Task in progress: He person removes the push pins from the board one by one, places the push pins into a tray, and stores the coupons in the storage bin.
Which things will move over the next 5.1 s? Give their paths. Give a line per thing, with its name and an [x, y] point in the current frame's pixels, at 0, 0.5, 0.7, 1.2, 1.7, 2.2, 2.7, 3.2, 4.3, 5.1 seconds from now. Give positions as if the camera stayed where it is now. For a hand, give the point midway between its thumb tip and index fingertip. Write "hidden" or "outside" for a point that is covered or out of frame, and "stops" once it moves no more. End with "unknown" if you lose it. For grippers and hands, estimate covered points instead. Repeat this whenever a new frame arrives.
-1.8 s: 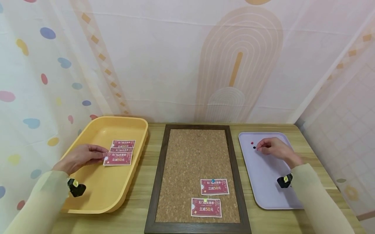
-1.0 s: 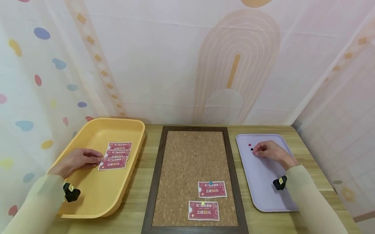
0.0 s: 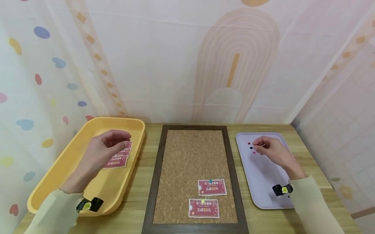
left hand: [122, 139] [161, 160] [171, 166] [184, 173] [187, 176] [189, 175] [192, 174] [192, 178] stops
right hand: [244, 146] [236, 152] [231, 155] [223, 162] [213, 170] [207, 174] [204, 177] stops

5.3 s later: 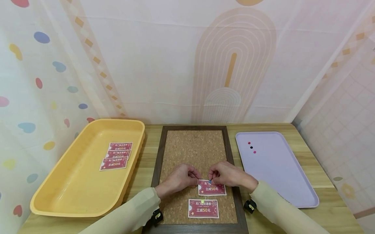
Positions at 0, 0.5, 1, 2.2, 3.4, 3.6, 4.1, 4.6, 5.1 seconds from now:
pink paper coupon: [212, 188] [212, 188] [212, 188] [212, 187] [211, 188] [211, 188] [211, 182] [202, 176] [190, 173]
blue push pin: [211, 181] [210, 182] [210, 182] [210, 182] [211, 181] [212, 176] [217, 166] [221, 162] [227, 159]
left hand: [191, 181] [191, 181] [191, 181] [191, 181] [192, 181] [191, 180] [190, 173] [181, 167] [169, 165]
right hand: [203, 180] [203, 181] [203, 182] [202, 181] [203, 180] [205, 175] [209, 165] [213, 161] [219, 159]

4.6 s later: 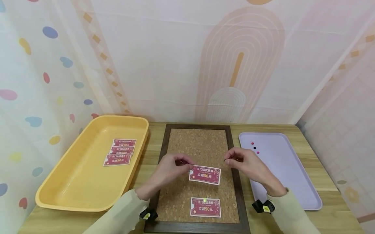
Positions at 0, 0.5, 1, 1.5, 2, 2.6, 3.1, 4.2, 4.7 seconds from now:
pink paper coupon: [205, 175] [193, 172] [176, 164] [158, 160] [141, 156] [126, 152] [119, 155] [116, 160] [117, 161]
blue push pin: [224, 161] [231, 159] [241, 157] [250, 153] [257, 151] [262, 150] [263, 152] [260, 157] [259, 157]
left hand: [185, 165] [173, 163] [155, 157] [138, 152] [123, 149] [108, 146] [103, 148] [101, 154] [104, 156]
right hand: [217, 160] [223, 158] [232, 156] [242, 153] [249, 151] [253, 150] [254, 151] [252, 157] [252, 157]

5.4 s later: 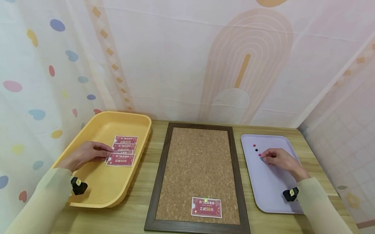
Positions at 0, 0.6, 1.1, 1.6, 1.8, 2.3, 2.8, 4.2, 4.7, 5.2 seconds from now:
left hand: [105, 152] [101, 142] [116, 139] [139, 152] [149, 159] [169, 175] [179, 189] [185, 195] [188, 196] [189, 198]
right hand: [253, 159] [255, 155] [251, 156] [242, 159] [238, 163] [225, 173] [216, 182] [198, 198] stops

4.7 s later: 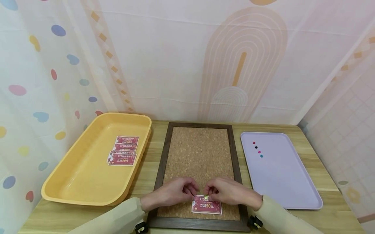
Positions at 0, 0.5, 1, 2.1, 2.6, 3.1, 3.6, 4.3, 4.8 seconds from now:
pink paper coupon: [207, 205] [207, 204] [207, 205] [207, 204] [207, 205] [207, 204] [207, 205] [205, 203] [200, 191]
yellow push pin: [206, 198] [206, 197] [206, 197] [206, 197] [206, 198] [206, 199] [206, 198] [208, 193] [210, 179]
left hand: [188, 194] [189, 196] [189, 196] [188, 196] [188, 196] [188, 196] [189, 196] [187, 192] [182, 181]
right hand: [198, 196] [199, 197] [199, 197] [199, 198] [199, 198] [199, 197] [199, 197] [202, 191] [203, 179]

